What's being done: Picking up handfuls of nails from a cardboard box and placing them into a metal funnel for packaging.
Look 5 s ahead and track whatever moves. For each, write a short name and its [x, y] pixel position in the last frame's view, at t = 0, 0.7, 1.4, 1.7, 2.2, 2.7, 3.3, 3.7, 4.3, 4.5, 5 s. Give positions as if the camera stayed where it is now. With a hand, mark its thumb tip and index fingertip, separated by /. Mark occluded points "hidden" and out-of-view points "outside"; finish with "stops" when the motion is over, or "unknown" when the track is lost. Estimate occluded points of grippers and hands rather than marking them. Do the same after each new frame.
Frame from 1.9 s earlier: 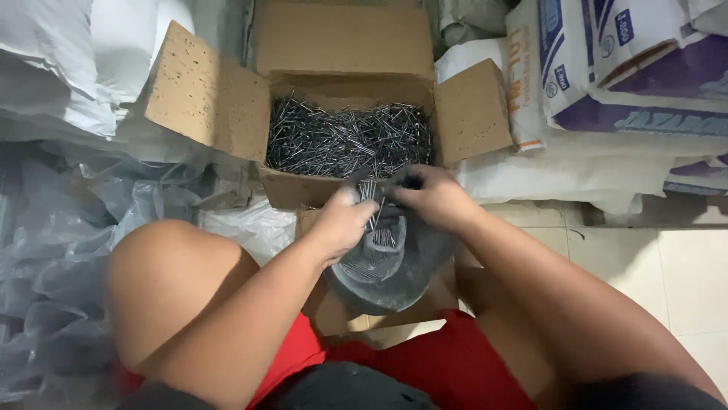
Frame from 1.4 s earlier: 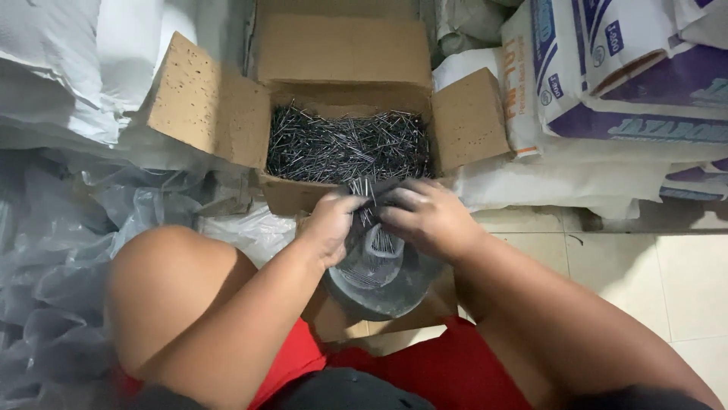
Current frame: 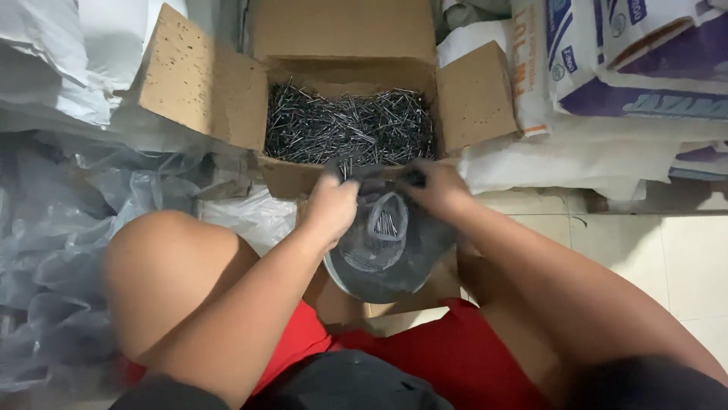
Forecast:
small bunch of steel nails: [345, 173] [369, 183] [380, 188] [377, 184] [377, 186] [337, 182] [370, 183] [380, 189] [336, 177] [342, 179] [362, 181]
left hand: [358, 178]/[351, 187] [376, 193]/[386, 179] [399, 204]/[384, 177] [395, 194]/[384, 179] [390, 197]/[379, 175] [348, 172]/[349, 179] [393, 189]/[376, 183] [407, 202]/[386, 175] [340, 175]/[343, 181] [337, 178]/[342, 187] [367, 183]/[373, 168]
right hand: [406, 190]/[408, 172] [410, 175]/[408, 164] [390, 179]/[398, 163] [399, 171]/[405, 157] [397, 180]/[398, 166] [397, 204]/[401, 206] [400, 163]/[399, 153] [392, 182]/[391, 168] [398, 194]/[399, 180] [392, 212]/[391, 203] [389, 193]/[398, 190]

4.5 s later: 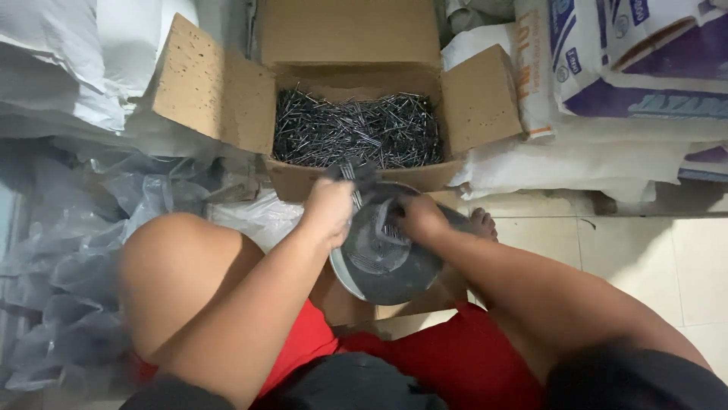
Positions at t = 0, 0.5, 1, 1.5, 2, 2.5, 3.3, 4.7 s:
small bunch of steel nails: [350, 186] [370, 189] [379, 193] [348, 177] [372, 183] [378, 183] hidden hidden
left hand: [345, 185]/[351, 194] [376, 190]/[382, 175] [389, 206]/[378, 198] [367, 171]/[359, 174] [380, 182]/[370, 168] [384, 188]/[359, 175] [315, 145]/[304, 133] outside
right hand: [399, 219]/[398, 211] [396, 200]/[405, 197] [399, 193]/[401, 181] [410, 195]/[409, 188] [401, 187]/[407, 183] [403, 180]/[404, 170] [404, 215]/[411, 203] [394, 245]/[396, 232]

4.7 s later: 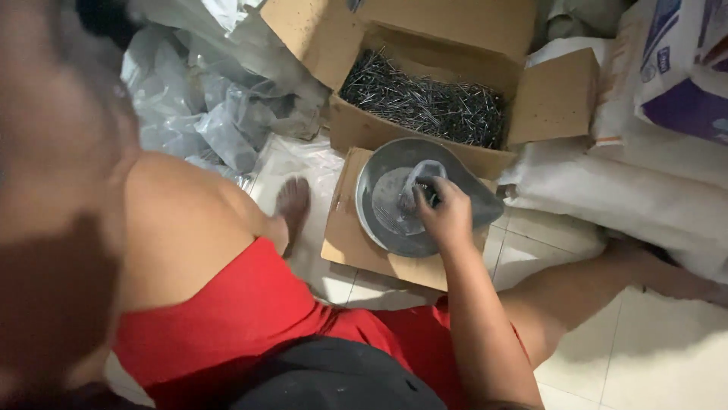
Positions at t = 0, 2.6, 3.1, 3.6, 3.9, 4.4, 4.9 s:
handful of steel nails: hidden hidden hidden hidden [377, 85] [422, 66] [444, 7]
right hand: [417, 192]/[422, 180] [373, 75]/[365, 64] [372, 82]/[366, 69] [373, 85]/[368, 64] [380, 96]/[377, 68] [424, 70]/[437, 62] outside/[455, 8]

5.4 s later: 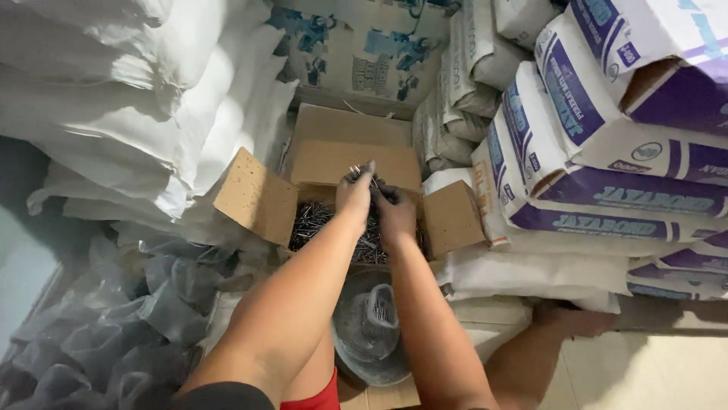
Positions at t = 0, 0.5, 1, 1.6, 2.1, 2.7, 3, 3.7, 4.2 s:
handful of steel nails: [366, 179] [372, 188] [377, 189] [378, 192] [393, 198] [391, 220] [389, 231] [366, 245] [371, 265]
left hand: [372, 160]/[366, 172] [372, 163]/[378, 175] [367, 157]/[377, 165] [371, 149]/[380, 169] [400, 158]/[408, 180] [410, 214]/[402, 214] [407, 213]/[402, 219] [380, 223]/[375, 230] [384, 254]/[388, 259]
right hand: [371, 188]/[377, 188] [381, 218]/[374, 192] [390, 212]/[384, 198] [372, 226]/[393, 209] [384, 223]/[412, 202] [377, 253]/[398, 193] [373, 256]/[396, 201] [402, 239]/[409, 219] [420, 238]/[421, 224]

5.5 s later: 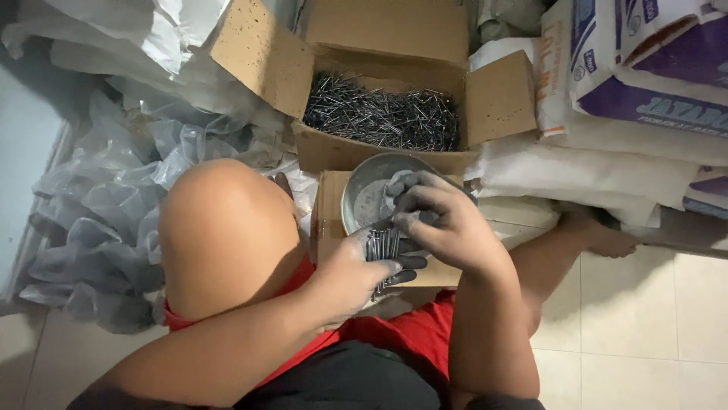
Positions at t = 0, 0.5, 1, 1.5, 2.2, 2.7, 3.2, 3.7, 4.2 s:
handful of steel nails: [382, 253] [368, 246] [387, 266] [379, 261] [391, 282] [391, 282] [373, 253] [393, 279] [376, 252]
left hand: [415, 271]/[411, 240] [378, 251]/[388, 229] [401, 272]/[411, 254] [392, 263]/[411, 238] [359, 212]/[422, 226] [354, 213]/[426, 256] [326, 198]/[383, 204] [357, 211]/[418, 227] [328, 198]/[383, 201]
right hand: [397, 221]/[399, 215] [398, 261]/[396, 251] [400, 243]/[395, 229] [440, 228]/[441, 210] [403, 257]/[389, 237] [407, 236]/[400, 215] [412, 291]/[404, 261] [412, 244]/[394, 233] [416, 271]/[415, 258]

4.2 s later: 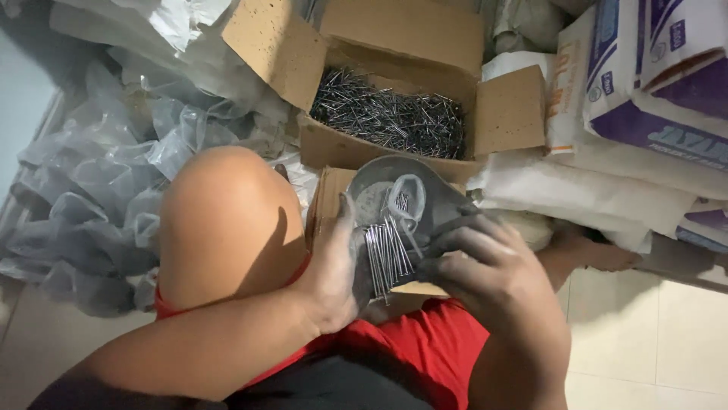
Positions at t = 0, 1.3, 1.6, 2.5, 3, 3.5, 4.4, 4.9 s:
handful of steel nails: [387, 255] [400, 287] [399, 285] [376, 244] [381, 248] [396, 273] [402, 290] [390, 261]
left hand: [342, 196]/[396, 203] [370, 213]/[434, 257] [369, 212]/[433, 254] [344, 197]/[393, 193] [345, 196]/[400, 197] [388, 210]/[423, 226] [386, 222]/[440, 266] [363, 206]/[427, 240]
right hand: [429, 278]/[429, 264] [439, 233]/[418, 221] [430, 228]/[420, 211] [377, 308]/[371, 290] [394, 300]/[391, 286] [419, 255]/[420, 238] [433, 253]/[417, 226] [413, 300]/[400, 278]

